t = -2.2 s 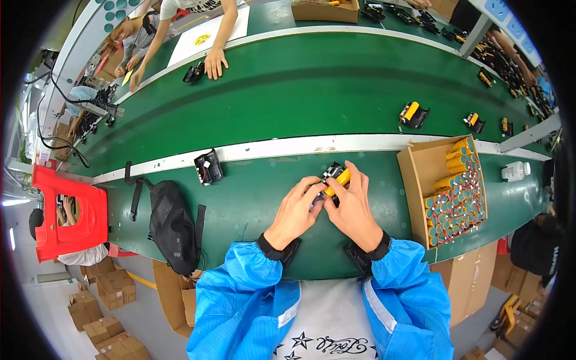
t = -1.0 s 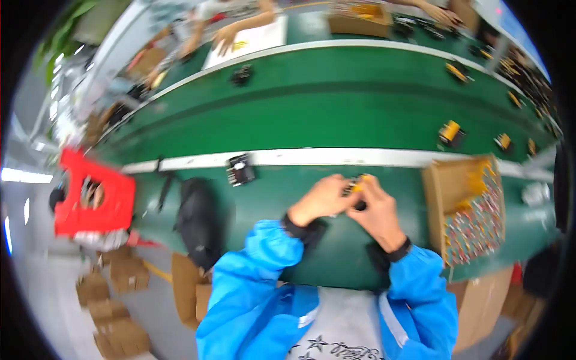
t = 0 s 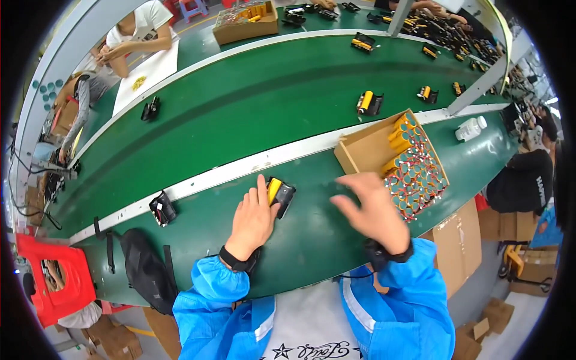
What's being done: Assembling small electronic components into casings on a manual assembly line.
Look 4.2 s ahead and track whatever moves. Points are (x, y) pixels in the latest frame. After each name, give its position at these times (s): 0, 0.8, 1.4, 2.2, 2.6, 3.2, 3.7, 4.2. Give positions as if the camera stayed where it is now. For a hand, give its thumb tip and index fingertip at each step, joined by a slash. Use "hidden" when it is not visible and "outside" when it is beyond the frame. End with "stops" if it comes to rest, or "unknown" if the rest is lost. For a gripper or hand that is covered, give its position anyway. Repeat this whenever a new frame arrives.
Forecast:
black plastic casing: (280, 196) (282, 200) (284, 201) (278, 197) (278, 197) (278, 196) (279, 195) (256, 150)
yellow cylindrical battery: (273, 190) (278, 192) (280, 192) (276, 190) (275, 192) (277, 189) (278, 190) (247, 149)
left hand: (278, 202)/(267, 183) (275, 199)/(271, 190) (274, 199)/(270, 197) (267, 208)/(269, 202) (261, 201)/(260, 195) (260, 206)/(269, 193) (262, 201)/(263, 192) (237, 157)/(237, 155)
right hand: (340, 200)/(345, 181) (289, 219)/(289, 180) (290, 217)/(292, 181) (283, 219)/(287, 182) (283, 221)/(287, 184) (281, 220)/(286, 184) (280, 221)/(285, 185) (384, 193)/(381, 176)

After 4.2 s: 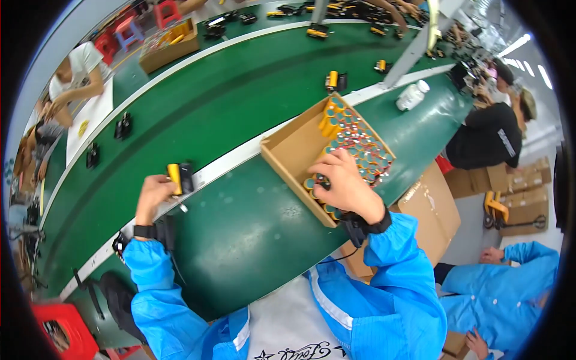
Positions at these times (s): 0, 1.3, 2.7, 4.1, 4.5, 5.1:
black plastic casing: (183, 178) (212, 137) stops
yellow cylindrical battery: (175, 179) (207, 138) stops
black plastic casing: (121, 245) (121, 245) hidden (216, 224) (230, 221) (234, 215)
yellow cylindrical battery: (321, 181) (230, 266) (254, 267) hidden hidden hidden
left hand: (175, 187)/(176, 184) (226, 269)/(225, 257) unknown
right hand: (319, 187)/(312, 170) (256, 269)/(256, 243) (251, 273)/(258, 271) (275, 256)/(265, 244) (268, 229)/(260, 236) (253, 204)/(251, 210)

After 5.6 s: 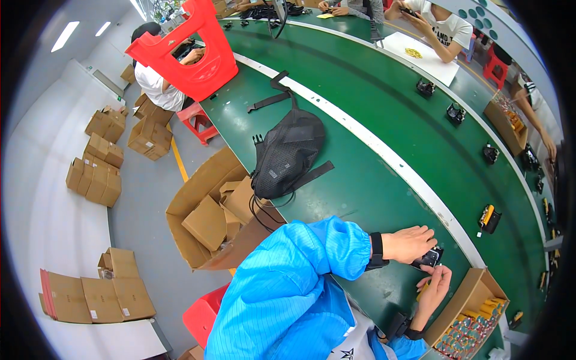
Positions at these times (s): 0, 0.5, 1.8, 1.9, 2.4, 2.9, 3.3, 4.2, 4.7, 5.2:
black plastic casing: (429, 256) (433, 255) (440, 262) (440, 262) (435, 254) (443, 279) (448, 299) (454, 301) stops
yellow cylindrical battery: (423, 288) (434, 283) (422, 286) (421, 287) (427, 298) (433, 309) (437, 316) (458, 307) (457, 303) (455, 299)
left hand: (417, 256)/(432, 242) (417, 258)/(432, 242) (420, 266)/(437, 250) (420, 266)/(437, 251) (422, 262)/(436, 255) (428, 273)/(440, 268) (437, 295)/(450, 280) (433, 300)/(446, 287) (430, 300)/(443, 295) (434, 299)/(450, 288)
right hand: (441, 267)/(435, 268) (435, 273)/(432, 269) (432, 263)/(434, 260) (431, 262)/(432, 260) (431, 257)/(431, 257) (436, 266)/(439, 268) (423, 315)/(436, 311) (437, 306)/(449, 299) (439, 301)/(455, 295) (434, 296)/(463, 292)

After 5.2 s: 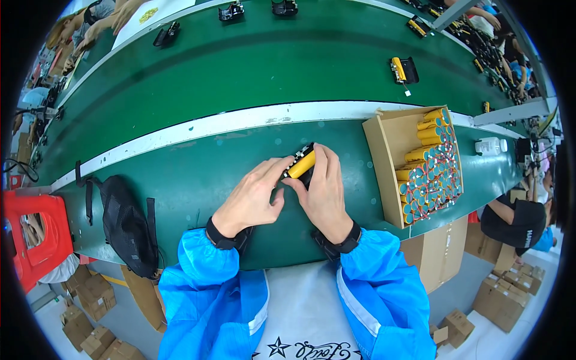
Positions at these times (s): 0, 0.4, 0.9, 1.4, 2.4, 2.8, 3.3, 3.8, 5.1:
black plastic casing: (301, 166) (301, 159) (288, 110) (281, 91) (261, 46) stops
yellow cylindrical battery: (302, 165) (302, 160) (283, 103) (275, 85) (256, 43) stops
black plastic casing: (284, 6) (284, 6) (284, 6) (284, 6) (339, 106) (359, 82) (334, 97) (315, 110) (283, 122)
yellow cylindrical battery: hidden hidden hidden hidden hidden hidden (387, 109) (379, 101) (364, 110)
left hand: (288, 186)/(291, 158) (297, 171)/(287, 157) (276, 118)/(263, 108) (279, 32)/(273, 17) (331, 150)/(332, 139) (372, 132)/(371, 118) (345, 133)/(334, 95) (317, 145)/(299, 95) (289, 149)/(273, 110)
right hand: (292, 180)/(315, 143) (295, 179)/(320, 143) (436, 135)/(443, 131) (451, 130)/(452, 130) (375, 101)/(371, 107) (367, 133)/(358, 102) (369, 109)/(367, 102) (361, 94)/(360, 91) (335, 69)/(335, 75)

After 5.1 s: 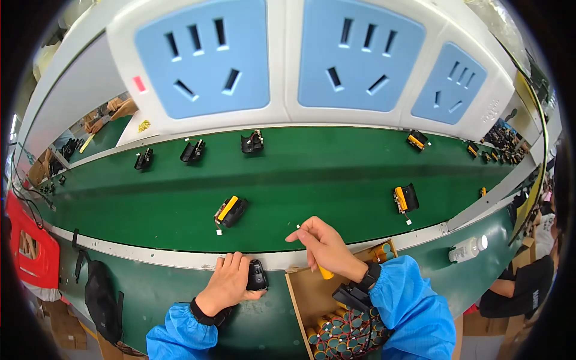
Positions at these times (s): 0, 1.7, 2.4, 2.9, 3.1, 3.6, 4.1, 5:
black plastic casing: (253, 275) (127, 268) stops
black plastic casing: (252, 142) (252, 142) (252, 142) (233, 151) (183, 211) (180, 295) (191, 304) (192, 305)
yellow cylindrical battery: (325, 269) (295, 267) (284, 272) (286, 270) (285, 270) (286, 260) outside (220, 342)
right hand: (300, 231)/(301, 237) (277, 223)/(279, 230) (259, 229)/(261, 234) (261, 230)/(264, 235) (261, 230)/(263, 234) (275, 221)/(275, 223) outside/(243, 359) (214, 316)/(215, 316)

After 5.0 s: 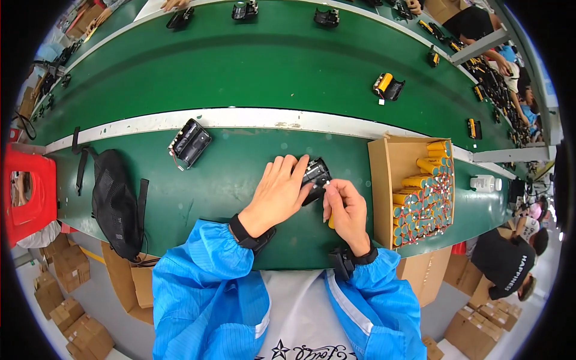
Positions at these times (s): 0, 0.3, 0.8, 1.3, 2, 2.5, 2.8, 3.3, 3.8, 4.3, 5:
yellow cylindrical battery: (332, 220) (323, 226) (325, 216) (320, 213) (322, 209) (347, 184) (342, 183) (324, 180) (319, 179) (313, 173) (307, 175)
left hand: (303, 185)/(306, 155) (306, 185)/(307, 158) (304, 187)/(307, 158) (305, 186)/(307, 160) (307, 185)/(305, 159) (306, 190)/(302, 162) (307, 192)/(302, 163) (301, 195)/(297, 164) (283, 202)/(304, 176) (278, 194)/(297, 175) (287, 186)/(295, 164)
right hand: (329, 189)/(325, 190) (332, 183)/(325, 188) (320, 176)/(319, 173) (314, 178)/(310, 176) (323, 180)/(326, 174) (343, 197)/(344, 179) (336, 194)/(341, 176) (309, 194)/(312, 179) (307, 193)/(308, 176) (302, 190)/(306, 172) (295, 185)/(324, 159)

